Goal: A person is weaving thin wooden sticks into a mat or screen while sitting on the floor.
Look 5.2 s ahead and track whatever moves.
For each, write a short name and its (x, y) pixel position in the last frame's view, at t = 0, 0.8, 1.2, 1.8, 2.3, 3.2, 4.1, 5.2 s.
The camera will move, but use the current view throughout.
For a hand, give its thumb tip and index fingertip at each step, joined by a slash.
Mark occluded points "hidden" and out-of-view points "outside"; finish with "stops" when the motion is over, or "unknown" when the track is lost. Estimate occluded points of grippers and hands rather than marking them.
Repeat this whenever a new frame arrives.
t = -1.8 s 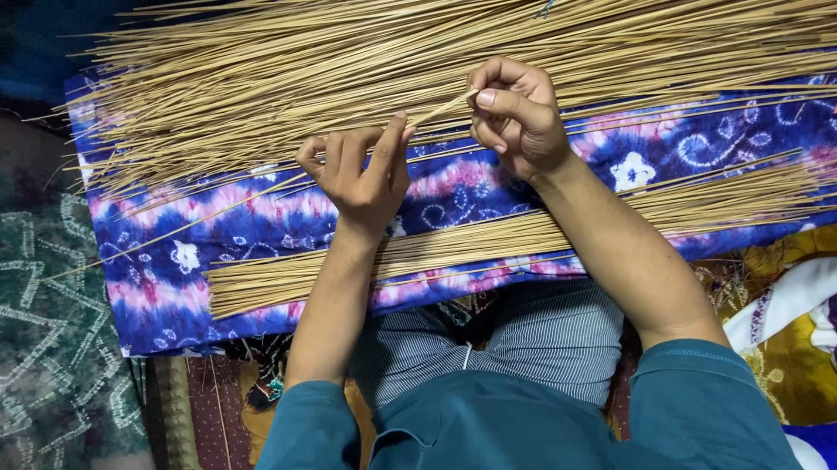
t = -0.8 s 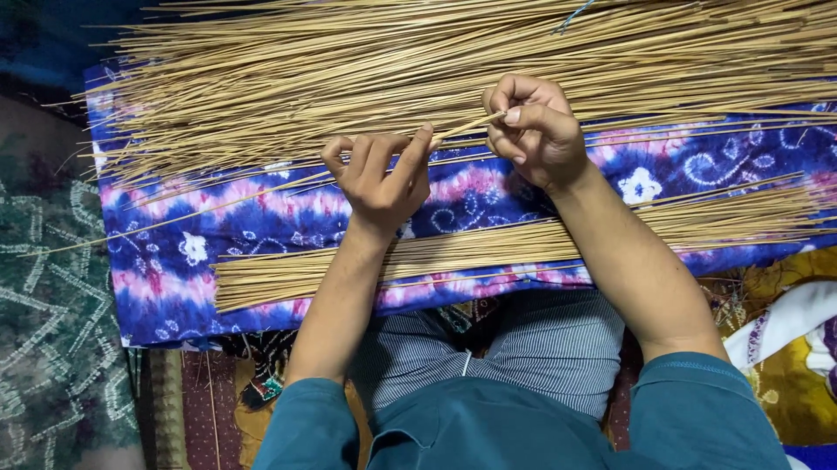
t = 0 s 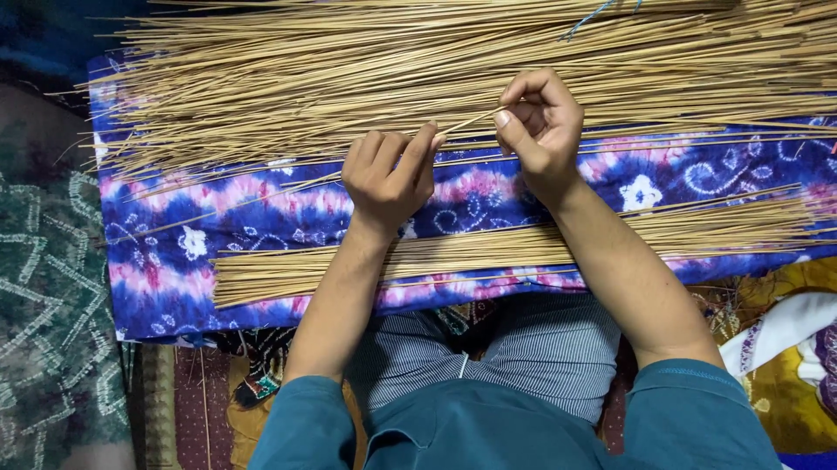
long thin tan wooden stick: (262, 197) (259, 250) (254, 279) (271, 267) stops
left hand: (437, 128)/(432, 123) (435, 125)/(428, 117) (436, 146)/(435, 130) (438, 143)/(439, 126) (439, 137)/(439, 125) (439, 134)/(438, 131) (440, 144)/(440, 145) (439, 141)/(440, 137)
right hand: (501, 121)/(511, 100) (487, 100)/(483, 92) (467, 124)/(462, 114) (476, 120)/(476, 94) (483, 113)/(493, 111) (469, 118)/(473, 115) (496, 123)/(468, 120) (479, 115)/(477, 126)

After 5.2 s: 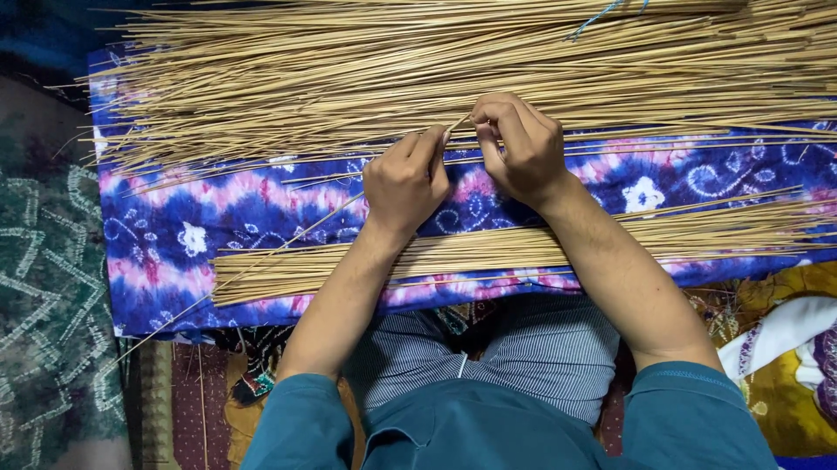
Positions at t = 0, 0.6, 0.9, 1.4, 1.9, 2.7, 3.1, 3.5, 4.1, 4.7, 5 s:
right hand: (482, 112)/(480, 122) (483, 109)/(481, 120) (477, 106)/(483, 109) (474, 107)/(479, 105) (483, 112)/(501, 87) (482, 115)/(507, 116) (479, 112)/(490, 100) (483, 112)/(486, 109) (486, 120)/(487, 118) (488, 120)/(489, 120) (477, 123)/(480, 128)

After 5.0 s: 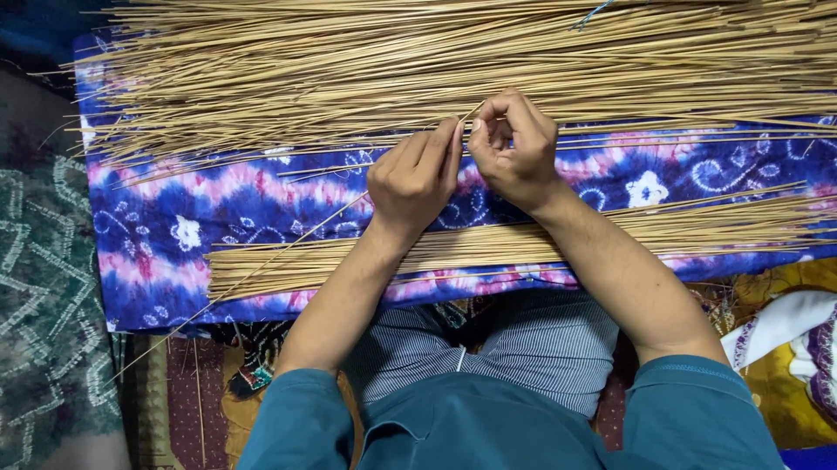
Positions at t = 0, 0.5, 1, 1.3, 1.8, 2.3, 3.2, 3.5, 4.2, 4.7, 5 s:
right hand: (478, 115)/(481, 121) (473, 115)/(480, 99) (482, 112)/(483, 107) (484, 113)/(485, 108) (490, 114)/(491, 114) (496, 116)/(495, 115) (493, 117)/(489, 117) (492, 118)/(489, 117) (486, 120)/(487, 119) (485, 111)/(489, 105) (477, 114)/(483, 104)

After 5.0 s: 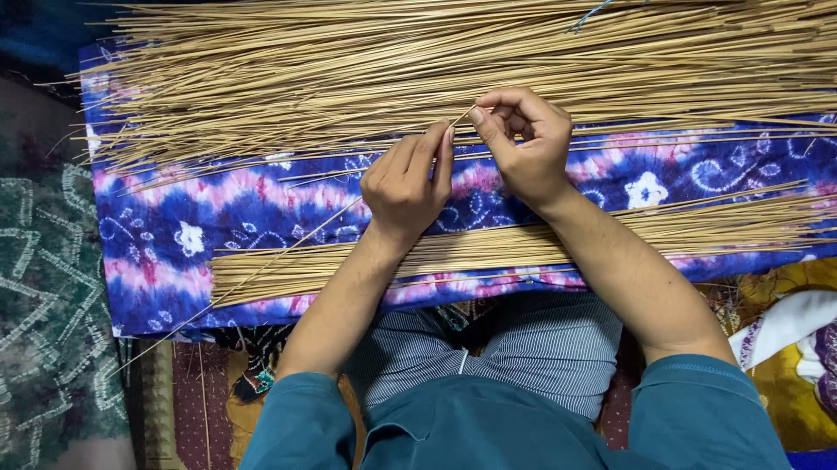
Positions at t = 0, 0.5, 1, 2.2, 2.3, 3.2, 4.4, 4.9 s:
long thin tan wooden stick: (276, 258) (276, 258) (279, 255) (275, 254) (275, 253) (285, 246) stops
left hand: (441, 130)/(440, 121) (444, 132)/(443, 123) (451, 135)/(450, 127) (430, 125)/(430, 121) (429, 128)/(430, 124) (443, 135)/(443, 132) (459, 141)/(451, 131) (450, 139)/(445, 133)
right hand: (474, 116)/(479, 106) (470, 110)/(473, 113) (479, 116)/(480, 125) (455, 164)/(461, 168) (463, 150)/(468, 155) (477, 133)/(485, 127) (485, 135)/(486, 133) (481, 141)/(480, 138)

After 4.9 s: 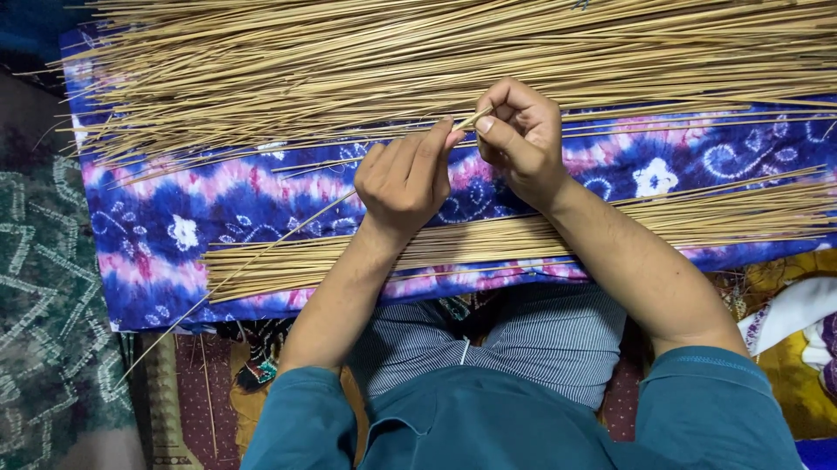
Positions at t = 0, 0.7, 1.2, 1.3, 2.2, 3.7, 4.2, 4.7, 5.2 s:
long thin tan wooden stick: (280, 239) (268, 242) (271, 243) (272, 242) (268, 238) (259, 233) (234, 225) (240, 230) (238, 220)
right hand: (483, 126)/(482, 123) (491, 106)/(490, 113) (493, 103)/(490, 101) (494, 103)/(493, 100) (494, 106)/(495, 105) (493, 93)/(529, 80) (478, 121)/(504, 95) (494, 99)/(526, 82) (485, 79)/(511, 72)

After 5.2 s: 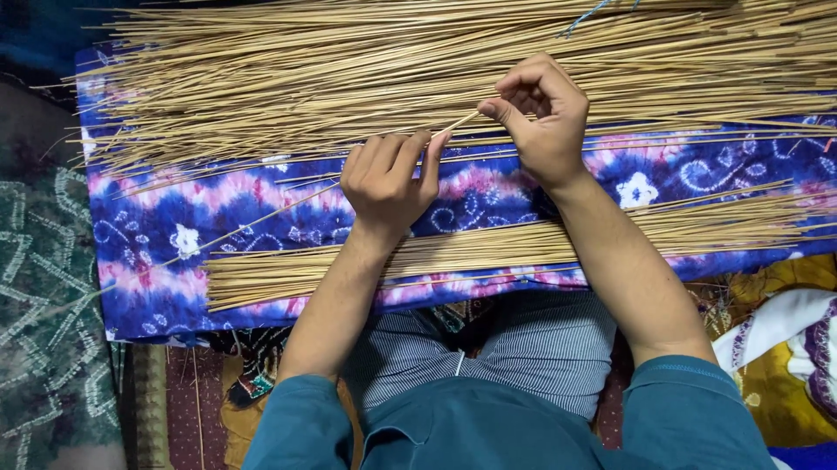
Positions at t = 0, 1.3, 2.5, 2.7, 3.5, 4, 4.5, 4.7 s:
long thin tan wooden stick: (243, 227) (224, 218) (227, 213) (227, 212) (222, 216) (220, 220) stops
left hand: (438, 129)/(426, 136) (444, 156)/(450, 151) stops
right hand: (477, 101)/(500, 94) (463, 148)/(454, 122) (458, 148)/(469, 146) stops

